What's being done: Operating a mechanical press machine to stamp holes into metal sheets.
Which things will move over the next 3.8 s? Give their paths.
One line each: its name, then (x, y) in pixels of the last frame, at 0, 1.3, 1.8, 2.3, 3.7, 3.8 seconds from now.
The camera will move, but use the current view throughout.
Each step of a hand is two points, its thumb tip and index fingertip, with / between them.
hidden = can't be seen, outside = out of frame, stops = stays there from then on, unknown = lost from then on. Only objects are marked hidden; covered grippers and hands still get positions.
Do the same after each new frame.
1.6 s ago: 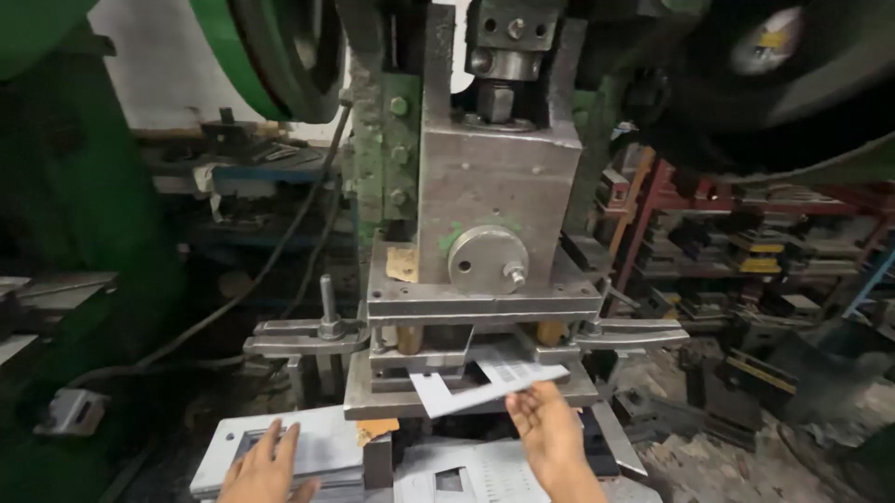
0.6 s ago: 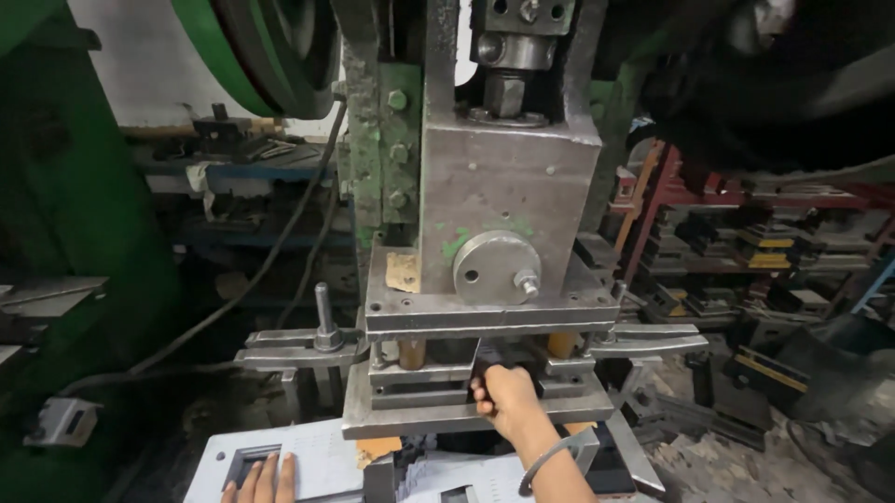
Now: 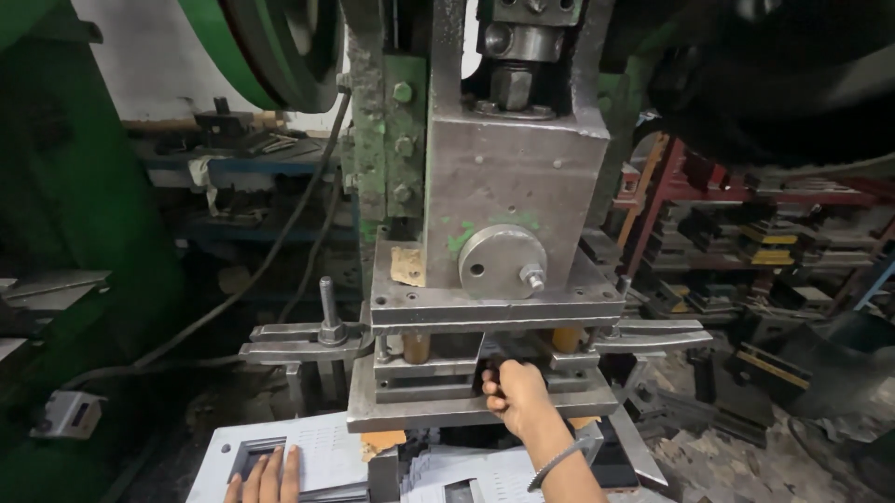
slotted metal sheet: (506, 348) (483, 413) (483, 486) stops
slotted metal sheet: (285, 456) (285, 456) (292, 461) (459, 488) (507, 355) (508, 354)
left hand: (297, 476)/(293, 450) (284, 471)/(286, 446) outside/(266, 486) outside/(338, 471) (300, 473)/(299, 447) (300, 471)/(298, 448)
right hand: (502, 373)/(492, 370) (521, 429)/(509, 436) unknown

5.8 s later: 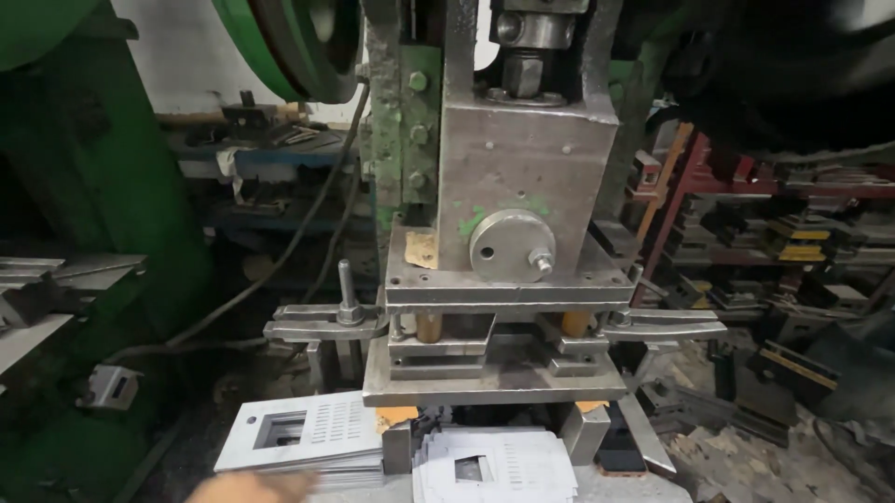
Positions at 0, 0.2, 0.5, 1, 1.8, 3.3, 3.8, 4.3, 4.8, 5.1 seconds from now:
slotted metal sheet: hidden hidden (501, 420) (514, 344) (519, 334) (507, 436) (494, 460) stops
slotted metal sheet: (302, 429) (302, 429) (302, 429) (302, 429) (302, 429) (307, 420) (333, 461) (499, 430) (519, 335) (519, 328)

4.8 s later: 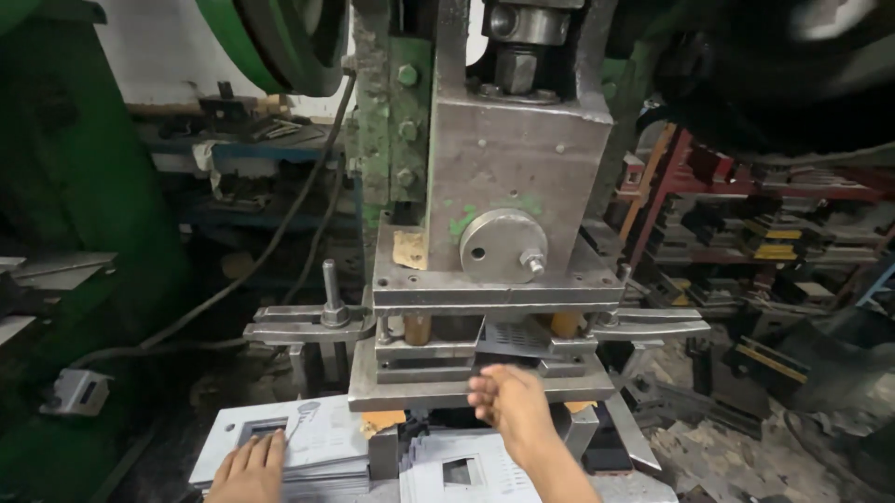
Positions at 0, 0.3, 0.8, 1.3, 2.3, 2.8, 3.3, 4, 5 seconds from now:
slotted metal sheet: (506, 344) (506, 337) (505, 339) (507, 338) (489, 426) (477, 480) stops
slotted metal sheet: (284, 437) (284, 437) (284, 437) (284, 437) (282, 439) (316, 488) (398, 423) (500, 343) (505, 338)
left hand: (290, 475)/(274, 432) (272, 466)/(275, 437) (272, 468)/(275, 431) (273, 468)/(276, 437) (260, 487)/(268, 437) outside/(241, 489) (315, 480)/(316, 430) (281, 457)/(282, 435) (282, 457)/(283, 435)
right hand: (497, 368)/(486, 373) (499, 358)/(488, 364) (498, 361)/(490, 356) (499, 362)/(489, 356) unknown

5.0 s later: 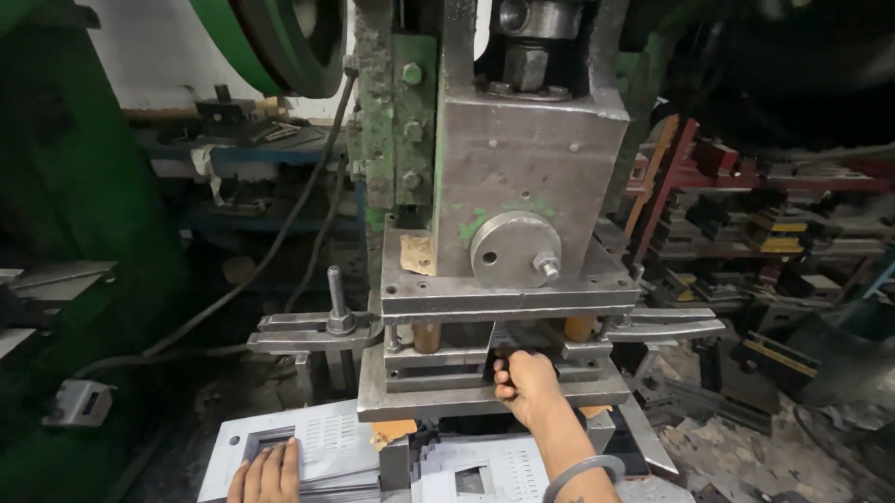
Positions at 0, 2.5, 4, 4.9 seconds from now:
slotted metal sheet: (517, 338) (487, 478) (487, 478) hidden
slotted metal sheet: (292, 446) (516, 342) (512, 342) (498, 421)
left hand: (291, 463)/(292, 440) (314, 474)/(320, 435) (294, 465)/(295, 441) (278, 500)/(290, 458)
right hand: (507, 359)/(502, 355) (512, 389)/(499, 389) (510, 368)/(501, 362) unknown

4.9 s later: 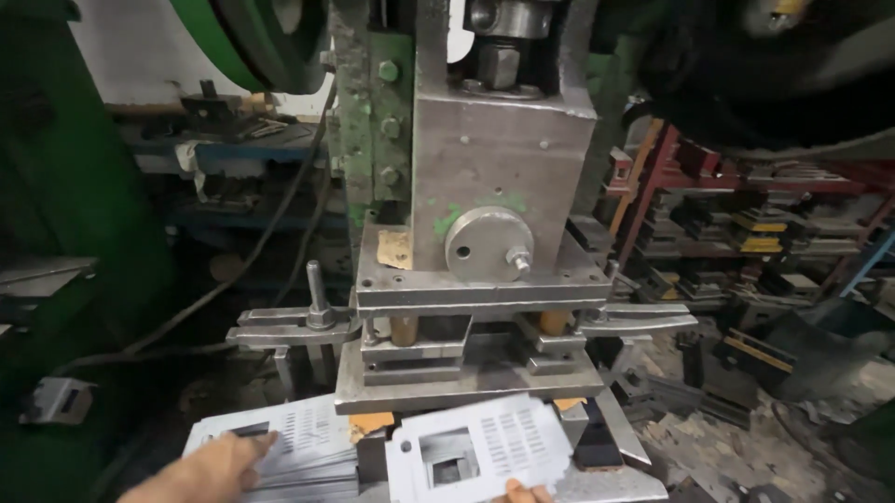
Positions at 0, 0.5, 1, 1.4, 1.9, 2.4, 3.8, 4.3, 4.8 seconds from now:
slotted metal sheet: (478, 413) (467, 467) (467, 467) (467, 467) (467, 467) (467, 467) hidden hidden hidden
slotted metal sheet: (271, 436) (309, 482) (416, 400) (489, 344) (489, 332) (493, 331) (473, 441) (467, 462) (467, 462)
slotted metal sheet: hidden (265, 441) (265, 441) (265, 441) (265, 441) (265, 441) (268, 439) (295, 482) (461, 449)
left hand: (260, 492)/(272, 451) outside/(269, 471) (335, 476)/(309, 433) (287, 497)/(257, 437) outside/(256, 440) outside/(256, 439) (237, 477)/(254, 448) outside unknown

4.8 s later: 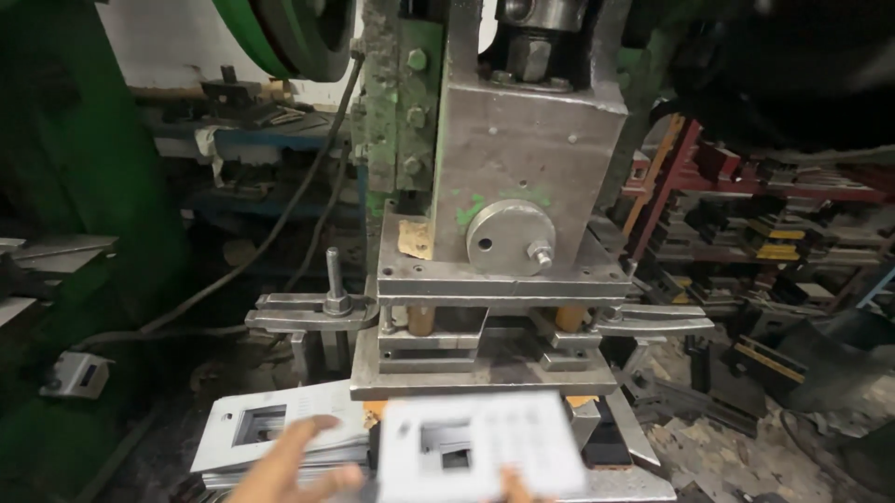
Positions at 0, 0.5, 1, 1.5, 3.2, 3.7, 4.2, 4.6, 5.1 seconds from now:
slotted metal sheet: (480, 446) (510, 334) (511, 326) (510, 324) (477, 456) stops
slotted metal sheet: (280, 422) (280, 422) (280, 422) (280, 422) (287, 415) (315, 477) (486, 405) (493, 342) (510, 324)
right hand: (526, 446)/(526, 435) (499, 361)/(488, 361) (510, 345)/(502, 343) (507, 350)/(499, 344) unknown

